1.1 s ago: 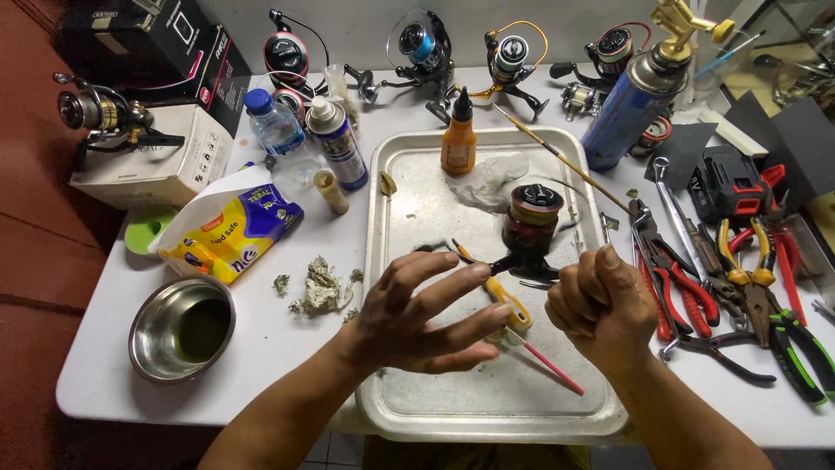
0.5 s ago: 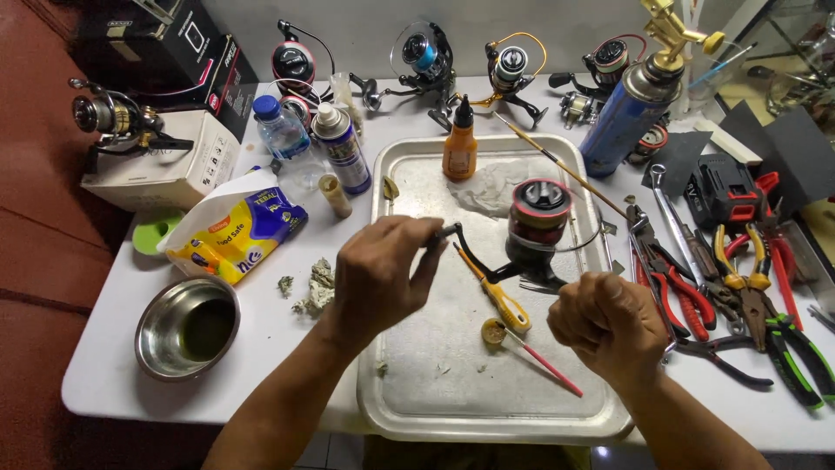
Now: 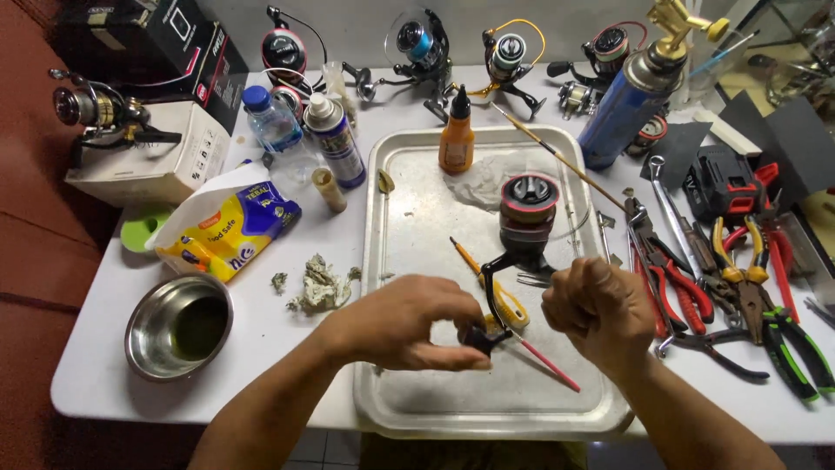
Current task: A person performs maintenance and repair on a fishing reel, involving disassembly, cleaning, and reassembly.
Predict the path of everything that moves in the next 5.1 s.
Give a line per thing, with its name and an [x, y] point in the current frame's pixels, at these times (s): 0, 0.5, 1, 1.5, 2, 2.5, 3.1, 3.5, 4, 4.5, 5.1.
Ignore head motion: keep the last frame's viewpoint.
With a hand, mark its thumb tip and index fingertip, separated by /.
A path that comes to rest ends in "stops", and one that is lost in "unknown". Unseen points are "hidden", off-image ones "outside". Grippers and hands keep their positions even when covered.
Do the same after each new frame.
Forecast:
black and red spinning fishing reel: [526, 223] [523, 227] [532, 224] [518, 232] [521, 233] [516, 237] [539, 223] [547, 216] [558, 228] [557, 209] [558, 192]
left hand: [488, 360]/[482, 338] [475, 370]/[465, 346] [388, 226]/[392, 208] [467, 287]/[490, 276] [481, 285]/[493, 276] [481, 287]/[491, 281] [479, 288]/[470, 236] [497, 273]/[489, 237] [452, 235]/[461, 217] [470, 329]/[470, 320] [491, 321]/[479, 312]
right hand: [598, 261]/[592, 315] [603, 252]/[596, 310] [617, 259]/[614, 312] [618, 253]/[622, 309] [624, 254]/[628, 310] [619, 260]/[625, 315] [616, 258]/[610, 313] [608, 273]/[593, 324] [630, 280]/[615, 334] [622, 251]/[612, 308] [615, 241]/[605, 299]

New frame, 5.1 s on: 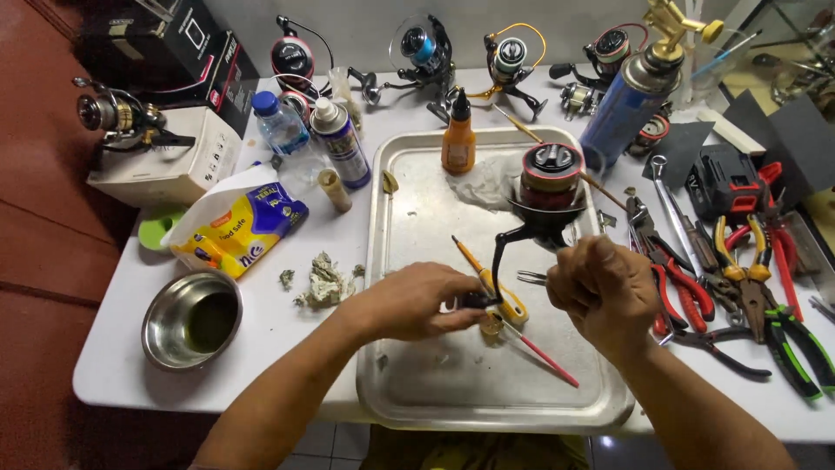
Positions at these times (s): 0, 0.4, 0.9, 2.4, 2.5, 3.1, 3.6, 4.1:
black and red spinning fishing reel: [549, 192] [501, 188] [480, 205] [470, 212] stops
crumpled white tissue: [487, 183] [487, 183] hidden [521, 214] [511, 256] [528, 279] [514, 266] [503, 278]
left hand: [487, 317]/[477, 309] [440, 212]/[443, 212] [422, 223]/[425, 207] [489, 274]/[481, 180] [512, 274]/[515, 236] [505, 294]/[528, 280] [495, 279]/[518, 225] [479, 264]/[495, 258]
right hand: [605, 239]/[596, 295] [508, 251]/[512, 286] [484, 264]/[496, 281] [547, 238]/[540, 236] [535, 265]/[532, 266] [527, 285]/[533, 305] [522, 274]/[522, 295] [519, 277]/[509, 264]

